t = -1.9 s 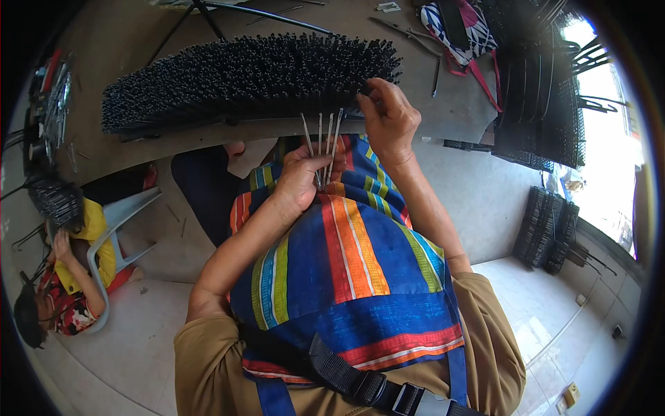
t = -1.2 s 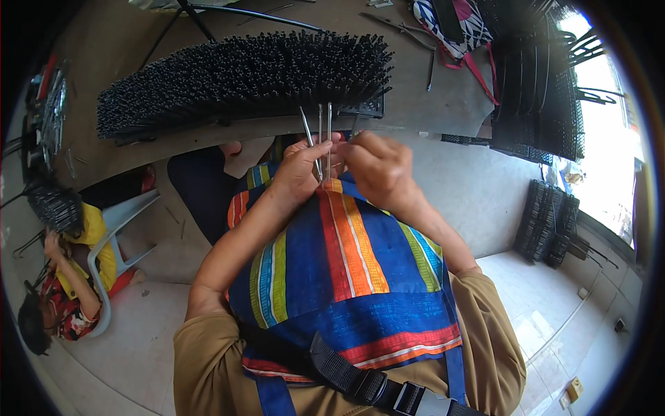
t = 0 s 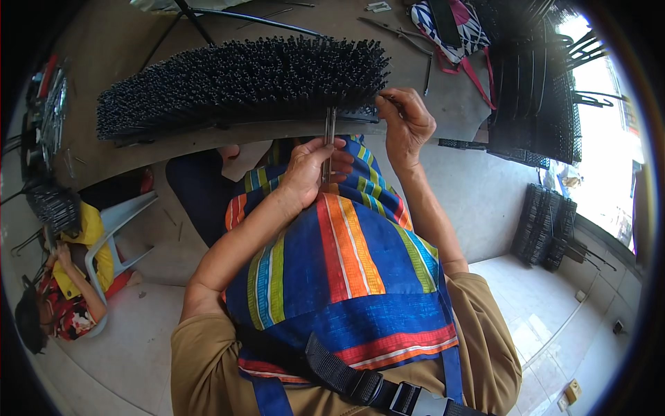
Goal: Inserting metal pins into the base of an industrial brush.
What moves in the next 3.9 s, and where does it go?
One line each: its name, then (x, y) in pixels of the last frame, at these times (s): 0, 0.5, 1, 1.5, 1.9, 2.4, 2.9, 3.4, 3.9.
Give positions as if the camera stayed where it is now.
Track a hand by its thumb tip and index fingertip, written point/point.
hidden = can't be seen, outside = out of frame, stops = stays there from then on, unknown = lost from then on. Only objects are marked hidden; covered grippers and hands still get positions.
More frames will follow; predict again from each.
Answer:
small bunch of metal pins: (329, 141) (326, 144) (328, 144) (327, 143) (348, 152) (351, 152) (354, 152) (397, 101) (371, 98)
few metal pins: (384, 99) (370, 103) (371, 108) (360, 102) hidden hidden hidden hidden hidden
left hand: (334, 148)/(344, 145) (332, 149)/(340, 149) (333, 149)/(341, 148) (332, 149)/(340, 145) (350, 160)/(362, 156) (338, 160)/(348, 163) (351, 158)/(355, 168) (286, 168)/(287, 162) (278, 170)/(280, 165)
right hand: (380, 99)/(383, 96) (366, 105)/(371, 99) (369, 114)/(375, 106) (363, 100)/(368, 95) (349, 134)/(350, 134) (335, 190)/(329, 182) (358, 136)/(358, 139) (390, 103)/(395, 100) (377, 100)/(381, 94)

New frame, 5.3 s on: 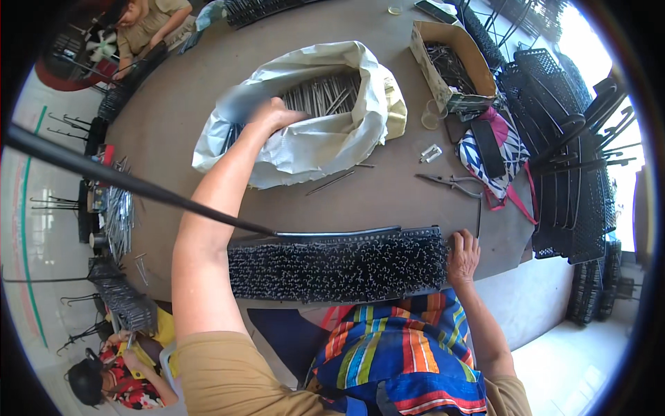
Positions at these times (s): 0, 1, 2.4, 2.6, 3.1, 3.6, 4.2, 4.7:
large bundle of metal pins: hidden (177, 129) (386, 317) (382, 326) (381, 338) (384, 340) (376, 335) (376, 338)
left hand: (307, 118)/(281, 118) (194, 122)/(189, 124) (397, 334)/(398, 322) (392, 344)/(394, 329) (389, 352)/(393, 336) (391, 354)/(395, 338) (385, 341)/(389, 338) (388, 348)/(392, 337)
right hand: (452, 247)/(457, 234) (445, 240)/(452, 229) (404, 312)/(402, 308) (396, 321)/(398, 318) (396, 330)/(396, 329) (399, 337)/(400, 335) (404, 361)/(405, 357) (402, 341)/(408, 334)

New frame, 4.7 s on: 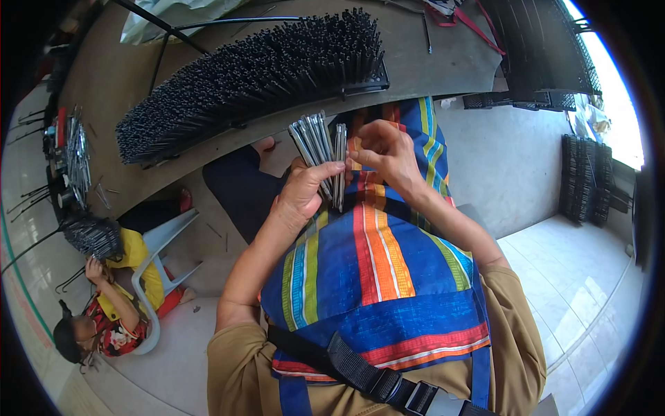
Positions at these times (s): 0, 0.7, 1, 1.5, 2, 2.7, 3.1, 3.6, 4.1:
large bundle of metal pins: (321, 154) (322, 158) (323, 153) (329, 127) (328, 139) (313, 148) (333, 165) (329, 145) (329, 146)
single metal pin: hidden hidden hidden hidden (350, 129) (351, 141) (407, 77) (379, 58) hidden
left hand: (341, 166)/(343, 153) (340, 174)/(343, 156) (343, 173)/(345, 152) (349, 143)/(345, 122) (346, 154)/(346, 138) (333, 160)/(335, 150) (343, 192)/(349, 182) (347, 169)/(350, 160) (348, 168)/(353, 159)
right hand: (356, 155)/(362, 145) (342, 156)/(350, 153) (353, 137)/(355, 118) (343, 123)/(339, 120) (348, 115)/(349, 117) (353, 129)/(355, 107) (420, 73)/(429, 61) (389, 64)/(383, 43) (384, 98)/(387, 84)

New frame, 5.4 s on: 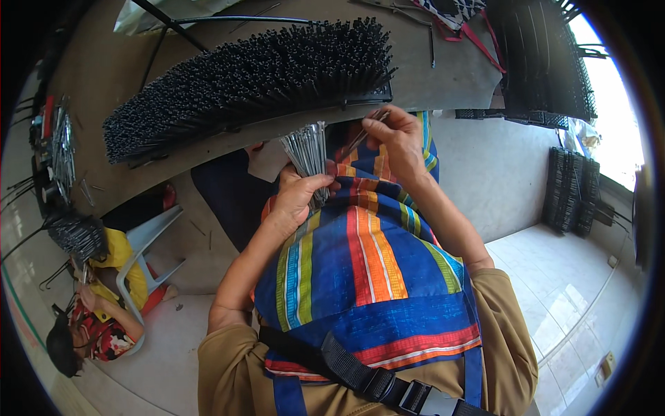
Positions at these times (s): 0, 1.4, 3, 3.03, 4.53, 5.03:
large bundle of metal pins: (310, 159) (310, 149) (327, 150) (323, 151) (311, 138) (320, 137)
left hand: (332, 178)/(332, 164) (334, 171)/(332, 152) (340, 173)/(342, 159) (339, 173)/(341, 160) (337, 165)/(339, 149) (342, 166)/(347, 148)
right hand: (365, 120)/(365, 121) (339, 113)/(341, 85) (412, 106)/(412, 104) (409, 103)/(408, 101) (353, 77)/(347, 67) (349, 120)/(353, 112)

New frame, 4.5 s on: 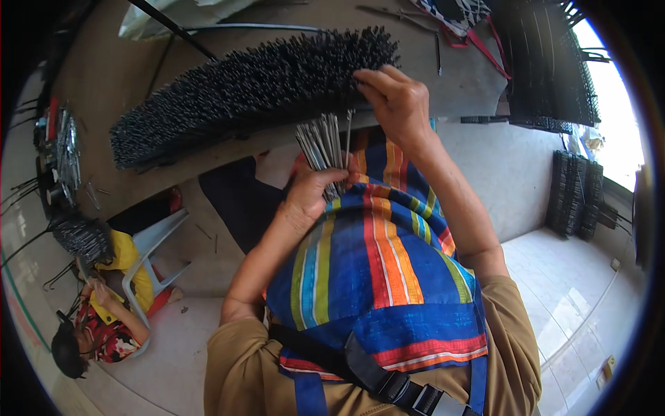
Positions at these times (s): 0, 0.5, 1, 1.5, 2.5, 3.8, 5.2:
large bundle of metal pins: (324, 151) (333, 150) (345, 158) (333, 155) (335, 150) (337, 156) (344, 152)
few metal pins: hidden hidden hidden (362, 151) (376, 149) hidden hidden
left hand: (349, 178)/(351, 163) (354, 179)/(359, 162) (363, 179)/(365, 167) (358, 174)/(361, 161) (356, 166)/(358, 156) (357, 173)/(360, 162) (362, 170)/(363, 160)
right hand: (366, 93)/(360, 83) (361, 134)/(365, 127) (359, 148)/(364, 149) (360, 148)/(364, 151) (380, 131)/(380, 135) (378, 114)/(384, 109) (394, 100)/(390, 87)

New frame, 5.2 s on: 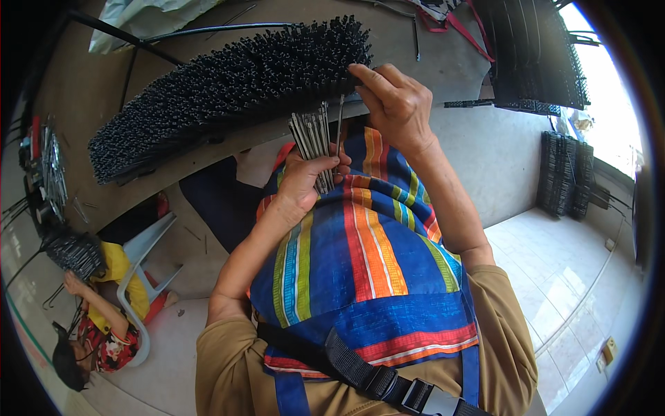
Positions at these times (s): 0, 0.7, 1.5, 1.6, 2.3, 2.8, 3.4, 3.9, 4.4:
large bundle of metal pins: (316, 142) (323, 138) (333, 158) (330, 156) (331, 152) (330, 152) (322, 152) (324, 151) (382, 111)
few metal pins: hidden hidden (358, 149) (355, 154) (359, 151) (356, 152) (400, 89) (373, 84) hidden
left hand: (336, 160)/(337, 149) (342, 151)/(347, 141) (346, 174)/(352, 167) (346, 170)/(351, 164) (347, 165)/(350, 153) (348, 165)/(351, 160) (340, 165)/(344, 157) (343, 167)/(345, 158) (400, 125)/(402, 121)
right hand: (364, 84)/(358, 71) (373, 132)/(375, 126) (355, 129)/(354, 131) (352, 138)/(353, 137) (355, 139)/(361, 139) (354, 139)/(363, 140) (398, 90)/(403, 87) (374, 81)/(379, 75) (404, 143)/(421, 117)

